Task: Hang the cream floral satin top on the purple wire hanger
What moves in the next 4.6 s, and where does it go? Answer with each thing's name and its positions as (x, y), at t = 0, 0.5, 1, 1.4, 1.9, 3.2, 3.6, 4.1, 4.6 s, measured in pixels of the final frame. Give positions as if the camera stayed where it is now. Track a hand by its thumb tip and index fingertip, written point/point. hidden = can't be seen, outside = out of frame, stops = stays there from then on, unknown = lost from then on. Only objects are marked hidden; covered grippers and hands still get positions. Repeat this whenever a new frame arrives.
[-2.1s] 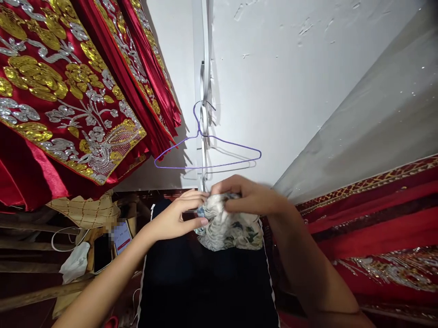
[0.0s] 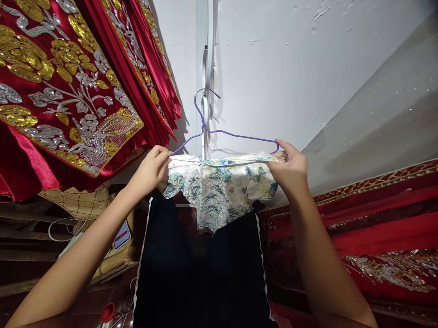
cream floral satin top: (218, 188) (221, 189) (210, 184) (200, 175) hidden (204, 184) (206, 183) (198, 173) (201, 174)
purple wire hanger: (214, 143) (207, 142) (201, 138) (157, 137) hidden (207, 144) stops
left hand: (170, 160)/(174, 158) (162, 147)/(164, 153) (150, 158)/(150, 167) (148, 141)/(166, 149) unknown
right hand: (263, 160)/(272, 143) (268, 154)/(264, 166) (283, 150)/(262, 153) (229, 187)/(210, 181) (220, 178)/(221, 160) (260, 166)/(251, 174) (263, 165)/(262, 160) (206, 196)/(205, 211) (203, 199)/(203, 209)

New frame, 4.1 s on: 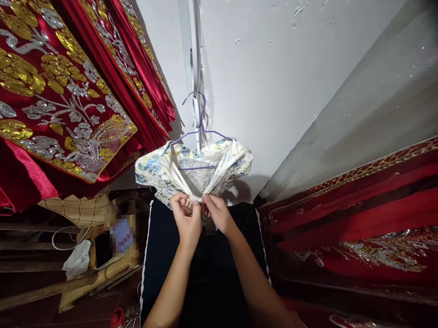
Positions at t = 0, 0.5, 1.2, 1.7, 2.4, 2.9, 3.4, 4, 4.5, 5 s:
cream floral satin top: (195, 173) (197, 174) (200, 178) (201, 185) (197, 181) (213, 183) (199, 224) (195, 205) (198, 198) (205, 192)
purple wire hanger: (201, 143) (201, 143) (201, 143) (201, 143) (201, 143) (201, 143) (201, 143) (201, 143) (201, 143) (215, 142)
left hand: (197, 202)/(189, 200) (193, 202)/(180, 197) (209, 202)/(207, 204) (194, 163)/(192, 150) (143, 177)/(146, 182) (190, 192)/(192, 194) (199, 190)/(201, 187) (175, 207)/(173, 213) (155, 179)/(159, 184) (166, 162)/(171, 157)
right hand: (204, 195)/(204, 210) (201, 199)/(202, 209) (210, 160)/(206, 170) (203, 154)/(199, 165) (193, 196)/(193, 206) (235, 186)/(230, 193) unknown

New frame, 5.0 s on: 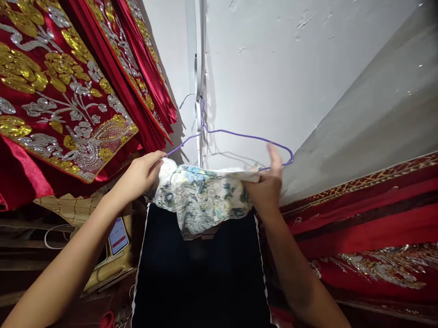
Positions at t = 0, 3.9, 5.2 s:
cream floral satin top: (203, 196) (222, 196) (192, 184)
purple wire hanger: (216, 146) (191, 152) (182, 144)
left hand: (165, 164)/(171, 159) (187, 171)/(195, 164) (159, 176)/(159, 164)

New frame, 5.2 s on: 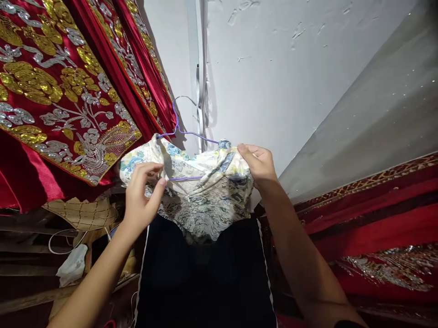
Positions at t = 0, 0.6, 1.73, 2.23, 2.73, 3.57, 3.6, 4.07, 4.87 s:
cream floral satin top: (195, 187) (203, 190) (196, 182) (192, 180) (196, 183) (201, 186) (202, 187) (202, 185) (207, 197)
purple wire hanger: (185, 149) (202, 148) stops
left hand: (163, 180)/(163, 168) (171, 189)/(169, 177) (204, 196)/(197, 196) (203, 203)/(198, 205) (199, 209)/(194, 203) (205, 199)/(206, 199) (202, 194)/(202, 190) (192, 154)/(194, 158) (177, 199)/(177, 202)
right hand: (239, 144)/(234, 154) (259, 159)/(252, 167) (227, 197)/(228, 197) (204, 205)/(206, 215) (208, 206)/(207, 217) (208, 159)/(204, 168) (209, 162)/(204, 170) (204, 177)/(202, 186) (218, 210)/(219, 220)

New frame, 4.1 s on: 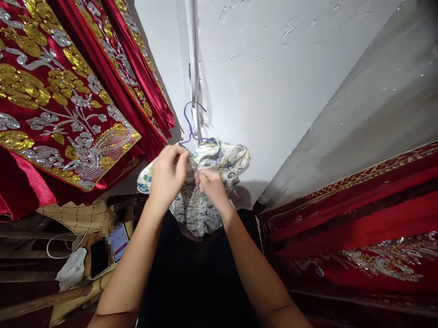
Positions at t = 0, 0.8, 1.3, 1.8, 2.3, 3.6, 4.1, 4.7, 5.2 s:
cream floral satin top: (198, 184) (205, 196) (211, 221) (208, 210) (187, 217) (206, 193) (209, 190) (189, 226) (171, 256)
purple wire hanger: (193, 138) (193, 138) (193, 138) (193, 138) (193, 138) (193, 149) (189, 147) (141, 155) (178, 212)
left hand: (188, 153)/(189, 157) (175, 198)/(175, 202) (216, 207)/(222, 208) (193, 216)/(185, 226) (162, 225)/(155, 233) (151, 162)/(150, 158) (157, 161)/(160, 158) (159, 160)/(163, 165) (199, 207)/(209, 202)
right hand: (200, 176)/(198, 185) (216, 209)/(216, 218) (218, 191)/(200, 201) (219, 179)/(219, 179) (217, 182)/(210, 182) (251, 167)/(250, 165) unknown

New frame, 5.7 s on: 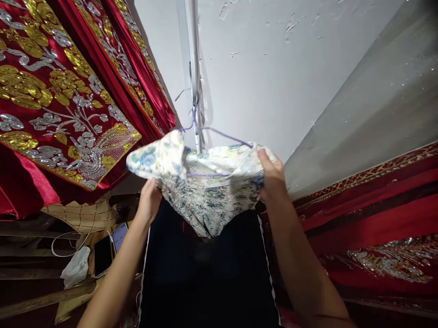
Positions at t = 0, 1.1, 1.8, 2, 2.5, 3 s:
cream floral satin top: (202, 182) (188, 187) (206, 179) (204, 186) (206, 183) (205, 189)
left hand: (155, 177)/(163, 173) (172, 210)/(168, 206) (201, 214)/(203, 217) (200, 212)/(200, 216) (204, 211)/(201, 215) (200, 162)/(207, 159)
right hand: (264, 149)/(257, 149) (203, 202)/(206, 215) (201, 201)/(201, 214) (201, 176)/(202, 189) (213, 143)/(211, 157) (202, 155)/(200, 172)

